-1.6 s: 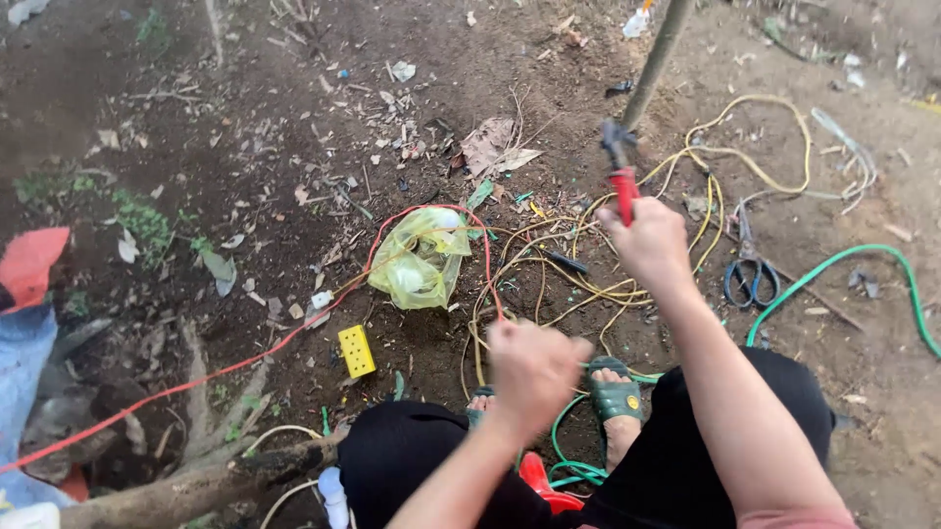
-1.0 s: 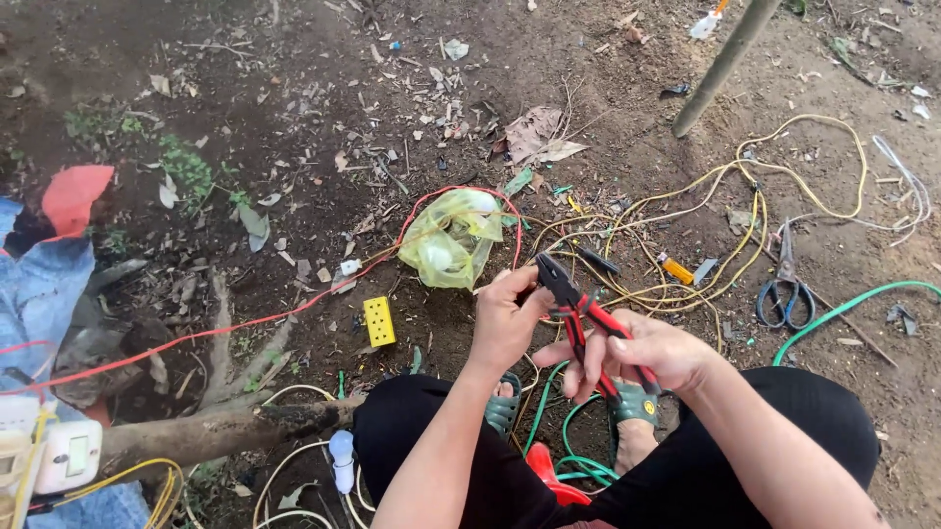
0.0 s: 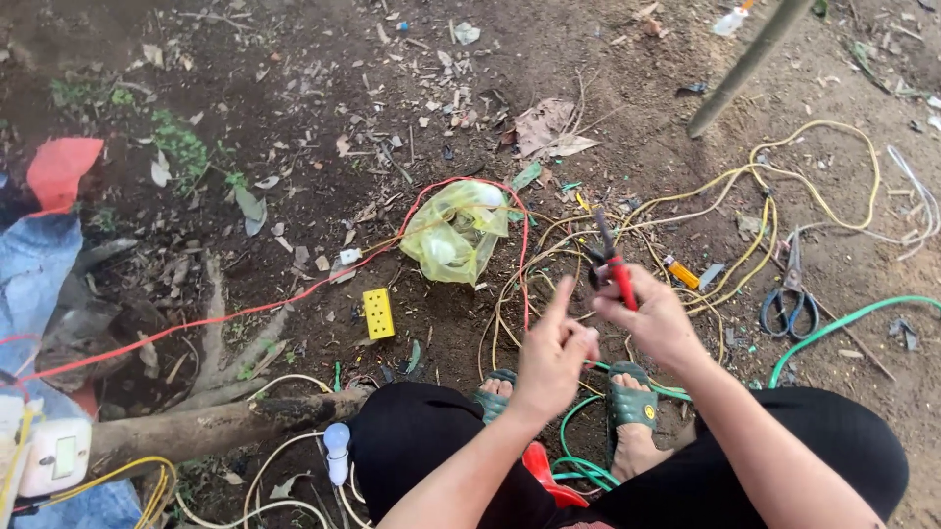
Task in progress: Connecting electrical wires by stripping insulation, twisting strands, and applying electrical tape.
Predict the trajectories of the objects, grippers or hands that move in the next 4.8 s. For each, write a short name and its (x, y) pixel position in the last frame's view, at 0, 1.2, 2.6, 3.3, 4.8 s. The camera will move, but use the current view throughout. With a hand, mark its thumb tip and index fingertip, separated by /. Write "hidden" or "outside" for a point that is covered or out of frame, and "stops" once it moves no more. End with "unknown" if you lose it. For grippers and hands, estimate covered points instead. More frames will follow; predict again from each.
red-handled pliers: (616, 266) (608, 328) (608, 328) (608, 328) hidden
long red electrical wire: (525, 242) (526, 222) (552, 239) stops
crumpled strip of black electrical tape: hidden (554, 339) (580, 300) stops
left hand: (589, 334)/(575, 280) (550, 302)/(545, 260) (576, 293)/(578, 303) stops
right hand: (594, 310)/(598, 305) (582, 282)/(580, 268) (591, 307)/(590, 293) (590, 300)/(583, 303) (580, 298)/(583, 294)

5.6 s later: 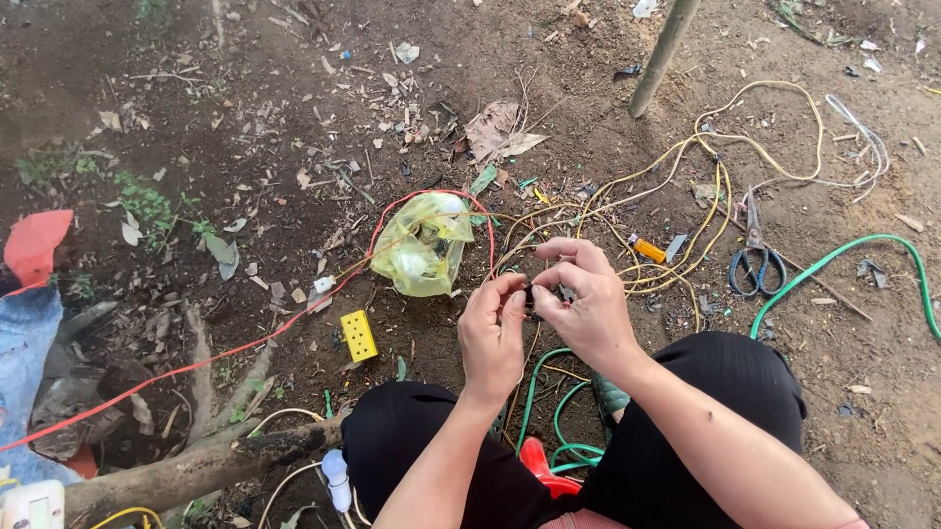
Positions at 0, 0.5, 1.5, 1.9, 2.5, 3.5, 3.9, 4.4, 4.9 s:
crumpled strip of black electrical tape: (528, 295) (523, 298) (526, 303) (527, 299) (525, 305) (517, 299) (520, 289) (535, 318) (528, 315)
left hand: (519, 292)/(526, 285) (520, 292)/(521, 290) (521, 297)/(526, 300) (518, 299)/(527, 304) (521, 301)/(526, 303) (511, 299)/(516, 297) (524, 308)/(518, 297) (512, 303)/(517, 304) (513, 304)/(518, 308)
right hand: (537, 291)/(533, 289) (528, 288)/(530, 295) (531, 291)/(527, 297) (536, 294)/(529, 293) (526, 303)/(522, 296) (528, 308)/(527, 298) (529, 301)/(526, 299) (539, 300)/(531, 306) (530, 300)/(528, 297)

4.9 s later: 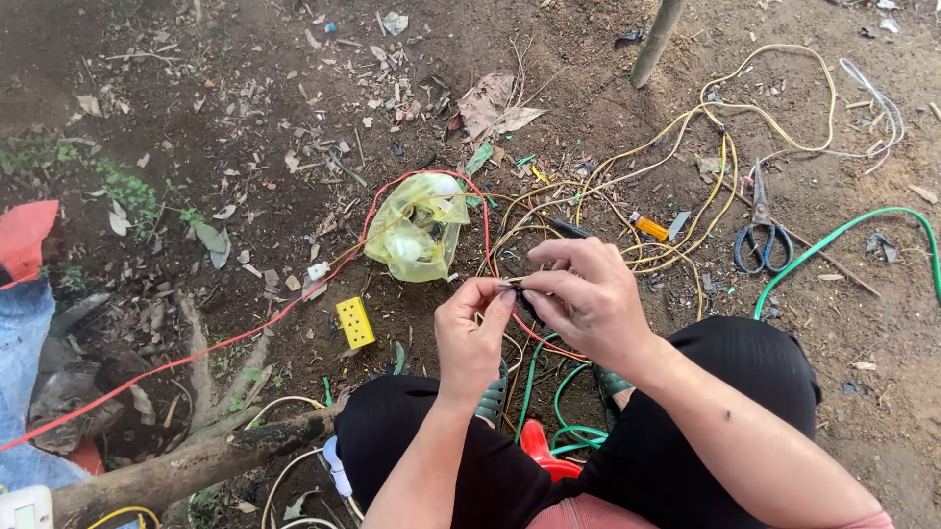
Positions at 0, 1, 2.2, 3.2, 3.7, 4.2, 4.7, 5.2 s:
crumpled strip of black electrical tape: (526, 304) (535, 306) (530, 316) (532, 318) (535, 324) (539, 314) (535, 327) (533, 321)
left hand: (512, 292)/(516, 296) (516, 301)/(530, 301) (524, 305)/(527, 310) (523, 302)/(528, 309) (527, 308)/(533, 315) (510, 297)/(527, 283) (513, 304)/(523, 304) (508, 298)/(517, 302)
right hand: (529, 288)/(527, 285) (543, 299)/(536, 296) (533, 294)/(534, 297) (529, 291)/(528, 292) (535, 297)/(536, 299) (541, 295)/(537, 291) (536, 305)/(533, 307) (529, 293)/(522, 288)

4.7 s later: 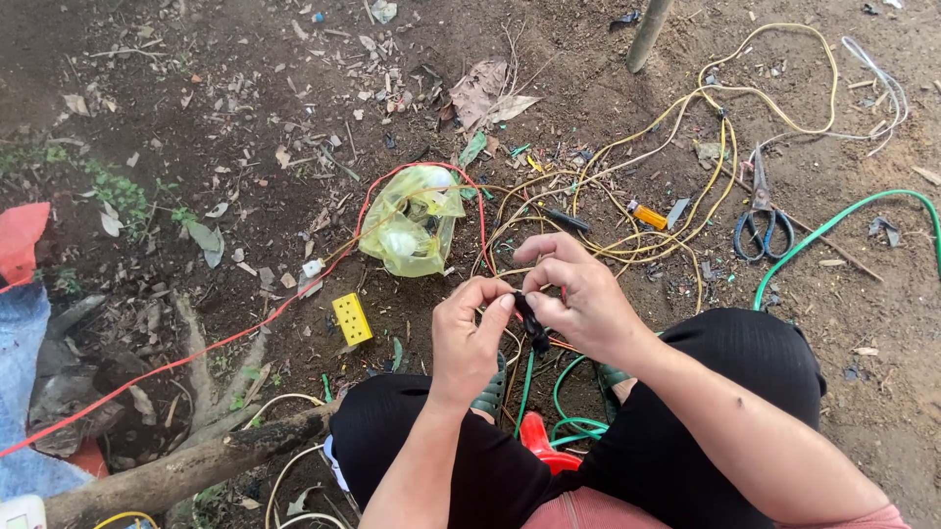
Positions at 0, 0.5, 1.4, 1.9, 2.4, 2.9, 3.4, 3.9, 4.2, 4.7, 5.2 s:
right hand: (532, 299)/(529, 301) (524, 288)/(517, 282) (536, 289)/(530, 295) (540, 283)/(531, 285) (530, 294)/(523, 289) (537, 282)/(526, 289) (532, 289)/(525, 287) (531, 293)/(531, 301) (536, 293)/(538, 307) stops

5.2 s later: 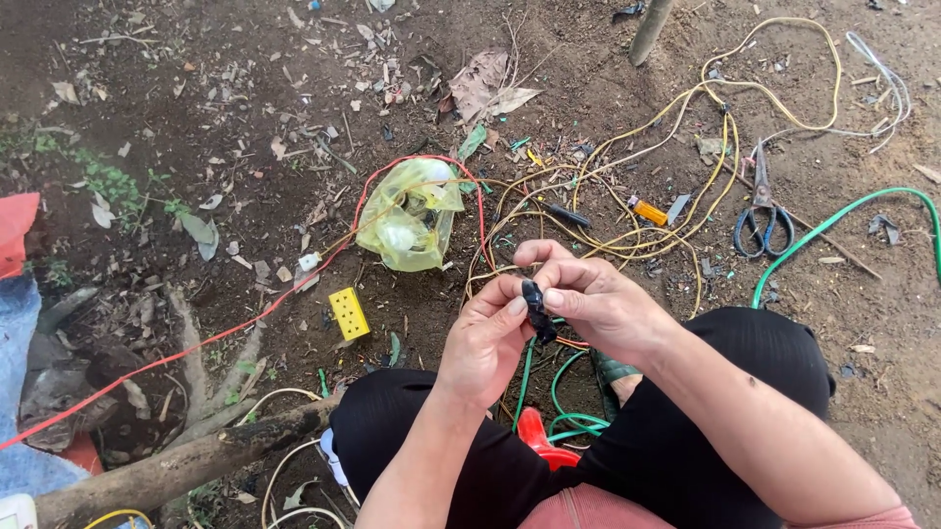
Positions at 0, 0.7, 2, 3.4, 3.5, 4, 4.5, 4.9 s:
crumpled strip of black electrical tape: (538, 312) (527, 294) (541, 319) (538, 299) stops
right hand: (544, 297)/(541, 311) (533, 295)/(526, 293) (537, 292)/(536, 303) (550, 279)/(544, 282) (555, 279)/(541, 267) (557, 285)/(539, 263) (545, 295)/(541, 292) (544, 294)/(540, 291)

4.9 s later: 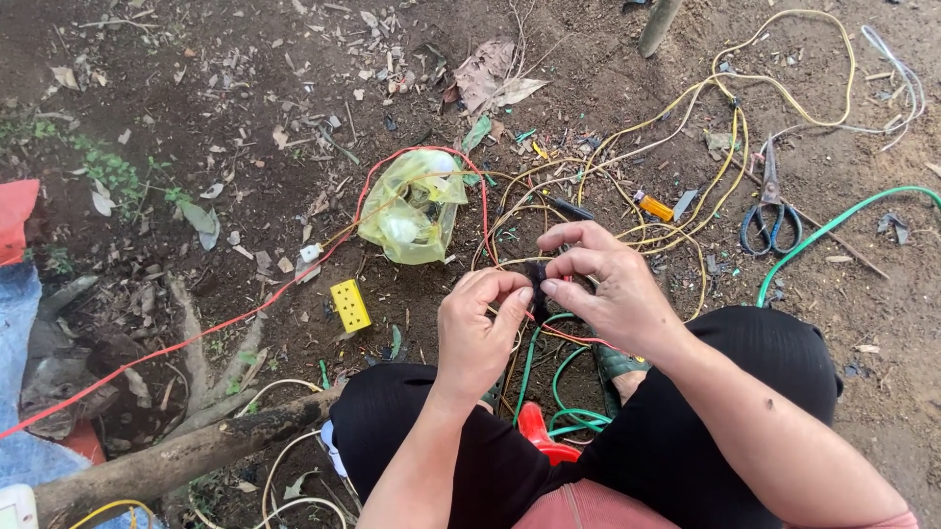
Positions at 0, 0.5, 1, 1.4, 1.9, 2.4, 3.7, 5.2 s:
long red electrical wire: (485, 212) (486, 211) (484, 213) (484, 213) (483, 212) (479, 213) (502, 227) (467, 253)
crumpled strip of black electrical tape: (537, 291) (538, 289) (539, 277) (542, 286) (535, 288) (579, 273) (635, 277) (553, 348)
left hand: (527, 289)/(531, 293) (528, 287)/(529, 289) (522, 282)/(530, 287) (523, 285)/(537, 282) (528, 279)/(533, 291) (536, 266)/(551, 245) (562, 272)/(573, 250) (534, 342)/(531, 296)
right hand: (548, 288)/(544, 286) (544, 293)/(541, 291) (550, 284)/(552, 291) (556, 290)/(553, 294) (546, 290)/(547, 299) (593, 274)/(591, 280) (651, 292)/(646, 291) (563, 349)/(562, 362)

